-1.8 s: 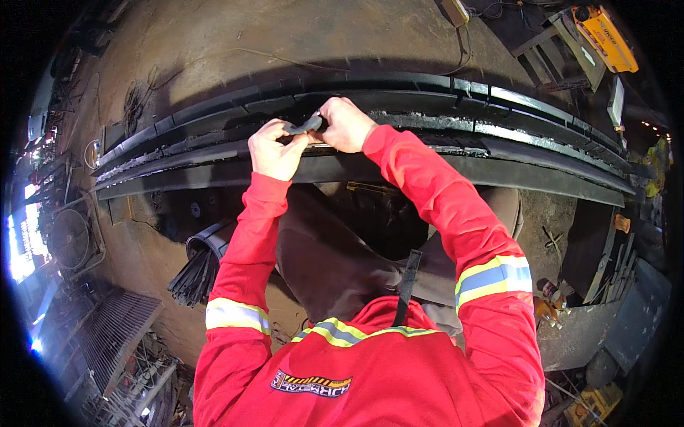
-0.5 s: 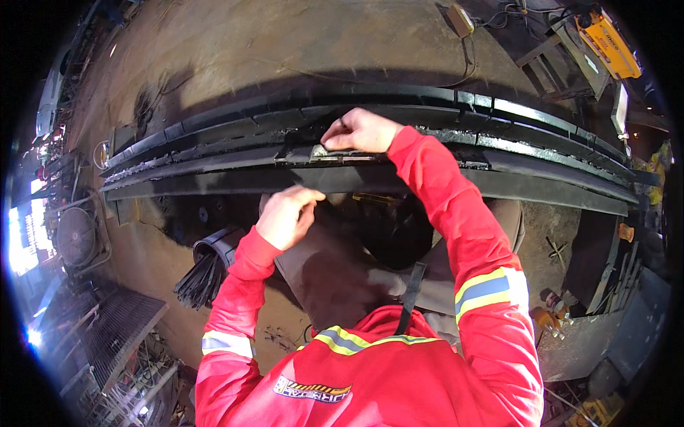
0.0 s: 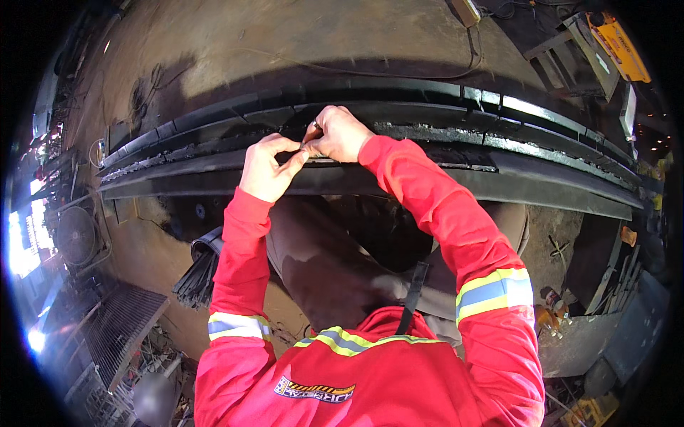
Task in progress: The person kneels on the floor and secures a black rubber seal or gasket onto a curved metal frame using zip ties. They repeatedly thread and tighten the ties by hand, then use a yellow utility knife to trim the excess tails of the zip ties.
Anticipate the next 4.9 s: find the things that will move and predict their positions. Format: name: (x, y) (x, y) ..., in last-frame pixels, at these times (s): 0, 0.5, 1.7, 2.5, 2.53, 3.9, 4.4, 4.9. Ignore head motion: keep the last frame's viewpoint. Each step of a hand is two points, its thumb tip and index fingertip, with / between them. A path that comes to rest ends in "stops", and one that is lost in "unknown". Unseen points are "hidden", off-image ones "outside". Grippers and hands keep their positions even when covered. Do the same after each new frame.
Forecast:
left hand: (303, 155)/(298, 148) (307, 157)/(303, 147) (300, 182)/(287, 193) (324, 156)/(287, 166) (321, 158)/(286, 167) (313, 223)/(311, 216) (314, 222)/(307, 223) (313, 219)/(308, 214)
right hand: (310, 151)/(308, 144) (324, 148)/(320, 144) (290, 185)/(292, 175) (305, 168)/(300, 171) (304, 170)/(299, 172) (328, 198)/(322, 195) (306, 156)/(299, 157) (300, 154)/(298, 156)

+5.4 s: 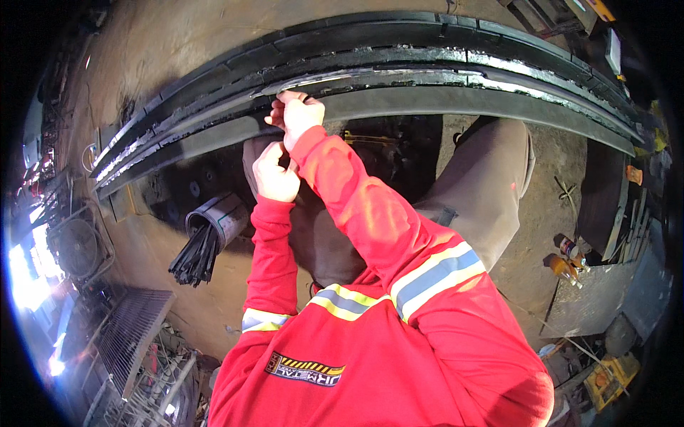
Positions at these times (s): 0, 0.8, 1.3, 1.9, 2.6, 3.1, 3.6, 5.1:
short black rubber seal strip: hidden hidden hidden (272, 98) (282, 90) (281, 97) (280, 86) (278, 92)
left hand: (296, 153)/(290, 152) (297, 152)/(292, 153) (283, 152)/(281, 149) (268, 106)/(267, 97) (277, 91)/(273, 96) (276, 99)/(269, 102) (278, 88)/(271, 93) (282, 92)/(276, 97)
right hand: (283, 93)/(281, 96) (286, 89)/(283, 94) (278, 101)/(282, 104) (275, 92)/(272, 95) (287, 89)/(282, 89) (291, 98)/(287, 92) (285, 81)/(282, 84) (296, 85)/(298, 85)

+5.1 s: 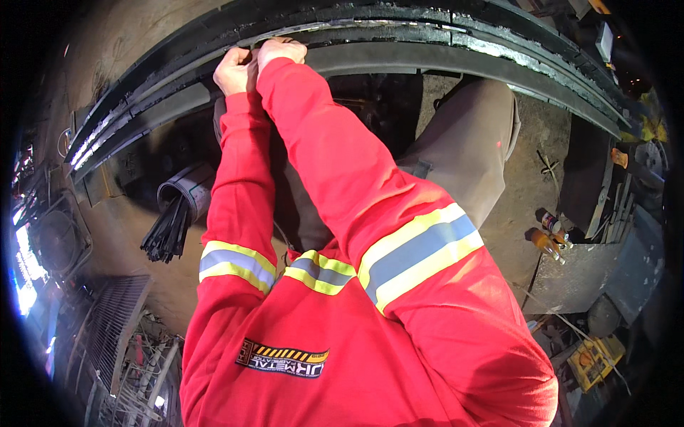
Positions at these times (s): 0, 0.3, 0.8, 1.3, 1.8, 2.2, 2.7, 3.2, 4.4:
short black rubber seal strip: (254, 50) (262, 47) (258, 46) (252, 51) (248, 47) (248, 52) (241, 60) (238, 53) (285, 36)
left hand: (258, 50)/(251, 56) (258, 50)/(250, 57) (254, 51)/(248, 58) (251, 55)/(246, 61) (247, 52)/(238, 59) (248, 57)/(239, 65) (241, 66)/(236, 68) (240, 60)/(229, 64) (215, 94)/(211, 88)
right hand: (273, 43)/(275, 44) (271, 42)/(272, 42) (261, 46)/(258, 50) (257, 49)/(270, 51) (260, 43)/(253, 47) (253, 47)/(249, 49) (249, 60)/(243, 61) (237, 59)/(235, 59) (280, 30)/(296, 35)

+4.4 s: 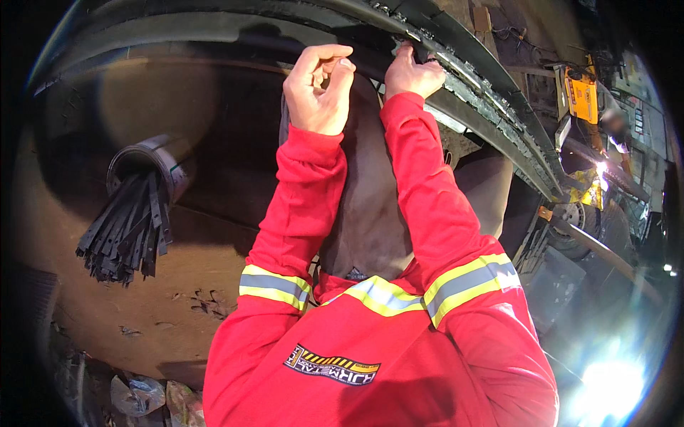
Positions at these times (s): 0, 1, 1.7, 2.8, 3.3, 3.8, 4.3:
short black rubber seal strip: (400, 49) (398, 50) (410, 52) (422, 59) (417, 57) (437, 41) (449, 51)
left hand: (345, 61)/(347, 51) (337, 61)/(338, 48) (332, 62)/(333, 46) (329, 61)/(334, 51) (323, 61)/(331, 52) (321, 60)/(324, 50) (358, 62)/(361, 54)
right hand: (403, 41)/(409, 55) (406, 42)/(400, 52) (419, 37)/(416, 45) (446, 64)/(452, 45) (418, 53)/(420, 40) (428, 40)/(428, 32) (439, 47)/(439, 39)

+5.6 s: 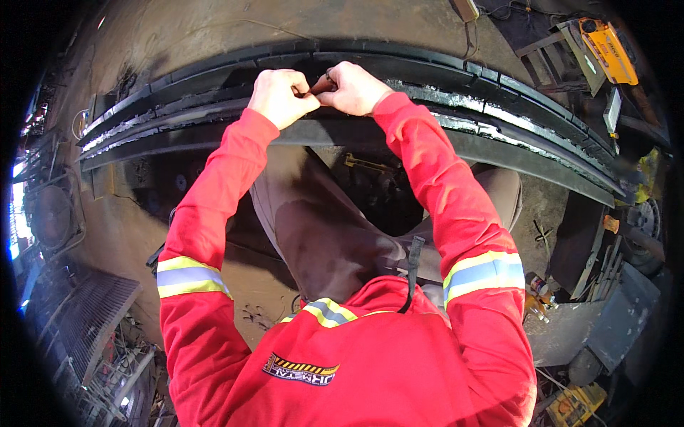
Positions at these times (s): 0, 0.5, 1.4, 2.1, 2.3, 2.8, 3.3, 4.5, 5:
short black rubber seal strip: (311, 93) (292, 104) (292, 102) (298, 98) (299, 97) (303, 94) (314, 92) hidden (306, 97)
left hand: (311, 99)/(302, 93) (297, 108)/(294, 97) (271, 107)/(271, 98) (284, 142)/(281, 139) (280, 140)/(276, 136) (276, 137)/(264, 128) (270, 136)/(263, 128) (271, 137)/(265, 130) (268, 137)/(260, 129)
right hand: (318, 99)/(314, 92) (309, 98)/(308, 92) (309, 103)/(304, 98) (299, 111)/(304, 109) (299, 106)/(304, 105) (310, 99)/(318, 94) (317, 100)/(323, 91) (317, 107)/(318, 106) (319, 101)/(321, 97)

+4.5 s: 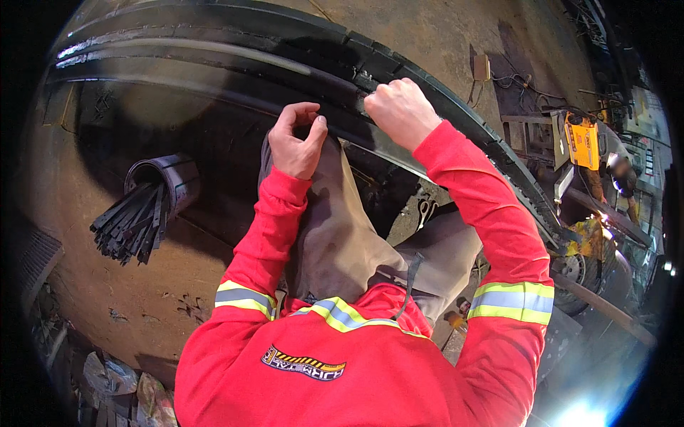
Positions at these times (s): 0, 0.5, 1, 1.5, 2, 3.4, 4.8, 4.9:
left hand: (321, 118)/(315, 108) (320, 118)/(312, 104) (317, 115)/(313, 104) (318, 116)/(314, 105) (314, 117)/(312, 106) (367, 111)/(368, 102) (363, 104)/(360, 95) (363, 101)/(360, 91)
right hand: (381, 112)/(382, 111) (381, 107)/(385, 104) (389, 98)/(385, 98) (373, 106)/(381, 107) (374, 99)/(381, 97) (380, 115)/(381, 111) (379, 105)/(376, 99) (377, 102)/(371, 95)

